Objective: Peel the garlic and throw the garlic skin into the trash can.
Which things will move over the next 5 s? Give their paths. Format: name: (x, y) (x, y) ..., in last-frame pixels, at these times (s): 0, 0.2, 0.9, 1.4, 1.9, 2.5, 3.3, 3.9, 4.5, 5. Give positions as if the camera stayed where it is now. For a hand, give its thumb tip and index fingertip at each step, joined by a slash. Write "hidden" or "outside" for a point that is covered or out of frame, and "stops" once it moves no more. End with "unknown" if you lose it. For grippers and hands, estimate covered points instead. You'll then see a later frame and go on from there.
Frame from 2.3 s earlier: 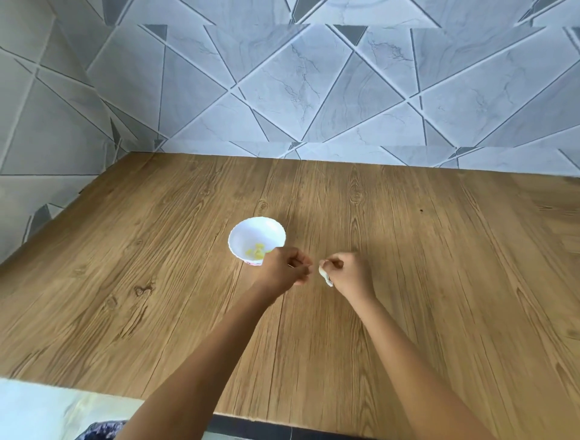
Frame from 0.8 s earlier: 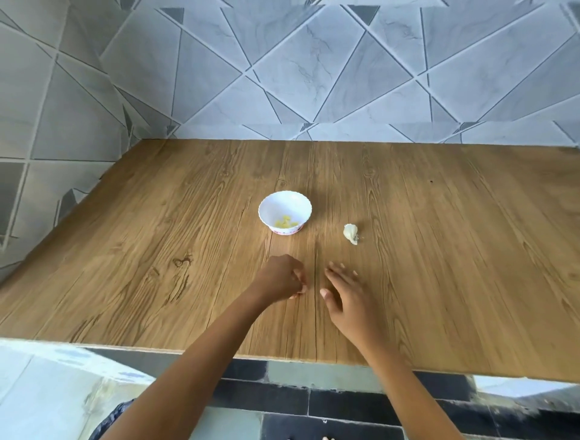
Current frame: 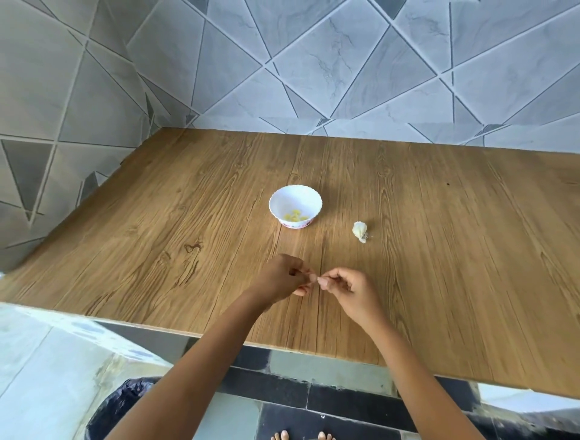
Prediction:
small garlic clove: (316, 279) (317, 275) (308, 270) (314, 275) (322, 276) (320, 275) (316, 269) (318, 271) (314, 265) (314, 270)
left hand: (312, 276)/(314, 280) (308, 272)/(308, 285) (303, 271)/(303, 275) (308, 274)/(312, 278) (304, 273)/(310, 274) (302, 274)/(308, 274) (313, 267)/(319, 269) (311, 269)/(317, 268) (311, 267)/(312, 261) (311, 272)/(311, 265)
right hand: (319, 279)/(318, 283) (322, 275)/(325, 282) (311, 285)/(317, 287) (316, 277)/(313, 275) (322, 277)/(321, 269) (323, 274)/(320, 272) (321, 271)/(315, 273) (319, 273)/(314, 274) (318, 271)/(315, 265) (318, 273)/(315, 272)

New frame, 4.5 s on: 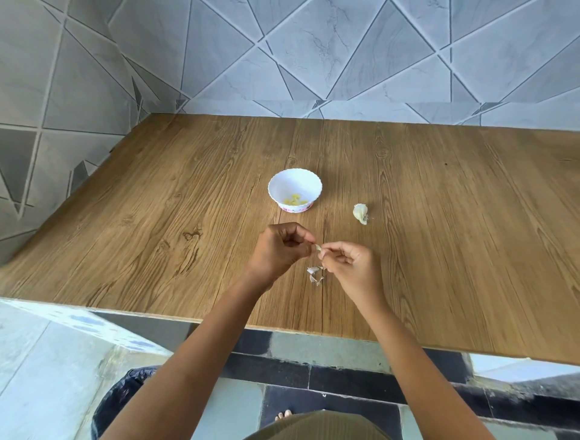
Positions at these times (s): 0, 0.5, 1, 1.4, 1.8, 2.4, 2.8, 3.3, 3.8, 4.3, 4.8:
small garlic clove: (318, 248) (318, 252) (310, 249) (311, 248) (311, 249) (313, 248) (315, 248) (255, 226) stops
papery garlic skin scraps: (315, 274) (315, 274) (315, 274) (315, 274) (315, 274) (315, 274) (315, 274) (315, 274) (311, 270) (300, 268) (286, 257)
left hand: (315, 249)/(315, 243) (315, 254)/(314, 248) (309, 253)/(308, 244) (307, 249)/(310, 244) (306, 249)/(307, 246) (309, 251)/(311, 243) (310, 247)/(313, 251) (252, 225)/(252, 226) (260, 237)/(262, 234) (272, 252)/(276, 249) (282, 244)/(292, 247)
right hand: (321, 254)/(318, 247) (322, 255)/(319, 254) (313, 253)/(309, 253) (315, 256)/(318, 262) (316, 247)/(312, 243) (321, 241)/(318, 255) (333, 234)/(327, 265) (315, 275)/(320, 252) (312, 280)/(313, 252) (302, 270)/(302, 267) (296, 252)/(284, 251)

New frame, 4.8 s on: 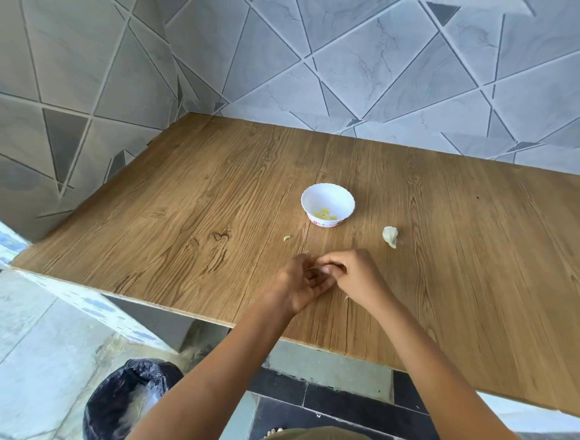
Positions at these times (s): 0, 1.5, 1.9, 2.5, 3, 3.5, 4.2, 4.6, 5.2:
papery garlic skin scraps: (318, 270) (316, 278) (308, 278) (323, 271) (257, 275) (54, 402) hidden hidden hidden
left hand: (311, 256)/(323, 261) (317, 264)/(331, 265) (310, 265)/(323, 265) (324, 260)/(337, 259) (260, 262)/(268, 259) (51, 382)/(49, 374) (90, 397)/(90, 392) (119, 401)/(124, 394) (109, 404)/(117, 395)
right hand: (325, 267)/(314, 264) (344, 275)/(345, 278) (342, 277)/(339, 282) (339, 260)/(331, 260) (305, 271)/(301, 253) (95, 353)/(81, 335) (98, 378)/(92, 372) (128, 388)/(123, 384) (101, 410)/(98, 403)

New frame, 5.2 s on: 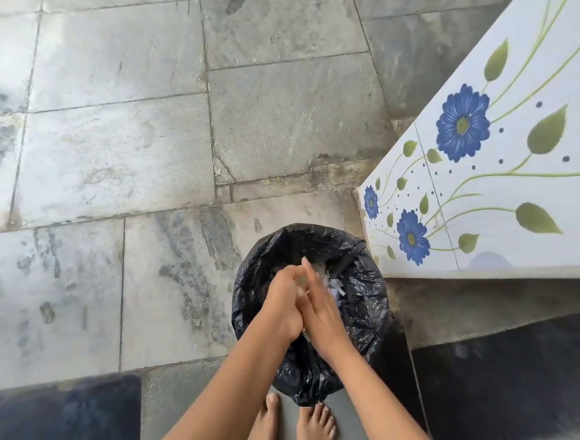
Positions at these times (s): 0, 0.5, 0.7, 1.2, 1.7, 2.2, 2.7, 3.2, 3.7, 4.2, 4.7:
left hand: (299, 272)/(311, 267) (294, 285)/(301, 275) (287, 284)/(299, 263) (340, 404)/(326, 292) unknown
right hand: (293, 282)/(296, 259) (306, 288)/(307, 269) (318, 305)/(318, 291) (470, 423)/(472, 304) unknown

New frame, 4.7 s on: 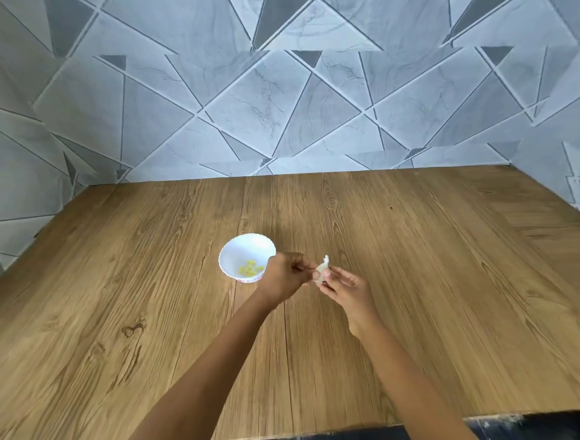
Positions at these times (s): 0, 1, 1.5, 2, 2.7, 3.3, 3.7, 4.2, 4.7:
small garlic clove: hidden (305, 274) (294, 288) (272, 333) (278, 346) (278, 346) (277, 344) (278, 335) (270, 334)
left hand: (318, 273)/(316, 270) (305, 270)/(304, 270) (293, 285)/(294, 284) (277, 334)/(274, 334) (280, 340)/(278, 338) (279, 341)/(279, 338) (279, 342)/(280, 347) (275, 338)/(276, 337) (269, 342)/(264, 336)
right hand: (323, 270)/(322, 265) (326, 265)/(324, 265) (324, 282)/(327, 267) (292, 337)/(303, 318) (293, 340)/(302, 320) (279, 347)/(276, 347) (281, 343)/(283, 350) (278, 337)/(278, 341) (277, 348)/(282, 349)

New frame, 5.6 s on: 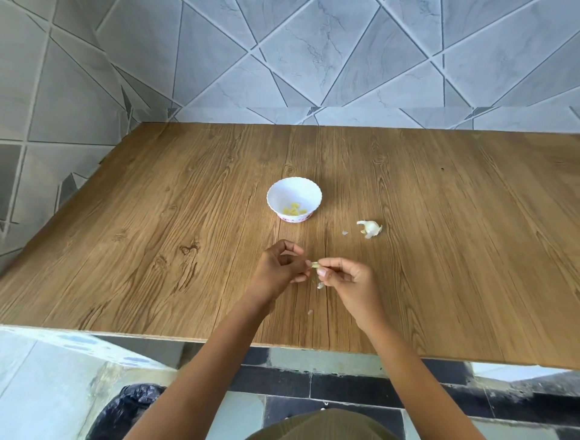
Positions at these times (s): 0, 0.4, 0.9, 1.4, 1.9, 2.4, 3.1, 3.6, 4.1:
small garlic clove: (315, 265) (319, 267) (321, 268) (276, 251) (269, 257) stops
papery garlic skin scraps: (321, 286) (321, 286) (321, 286) (321, 286) (321, 286) (292, 282) (276, 269) (257, 275) (267, 282)
left hand: (309, 263)/(304, 256) (300, 269)/(308, 269) (317, 262)/(320, 269) (277, 251)/(277, 251) (274, 261)/(276, 255) (270, 264)/(273, 259) (276, 253)/(290, 256) (255, 255)/(269, 252) (266, 263)/(280, 262)
right hand: (319, 271)/(317, 262) (322, 271)/(320, 264) (323, 265)/(317, 274) (317, 282)/(316, 263) (301, 310)/(321, 276) (293, 286)/(293, 277) (282, 263)/(274, 261) (292, 272)/(290, 262) (286, 265)/(281, 264)

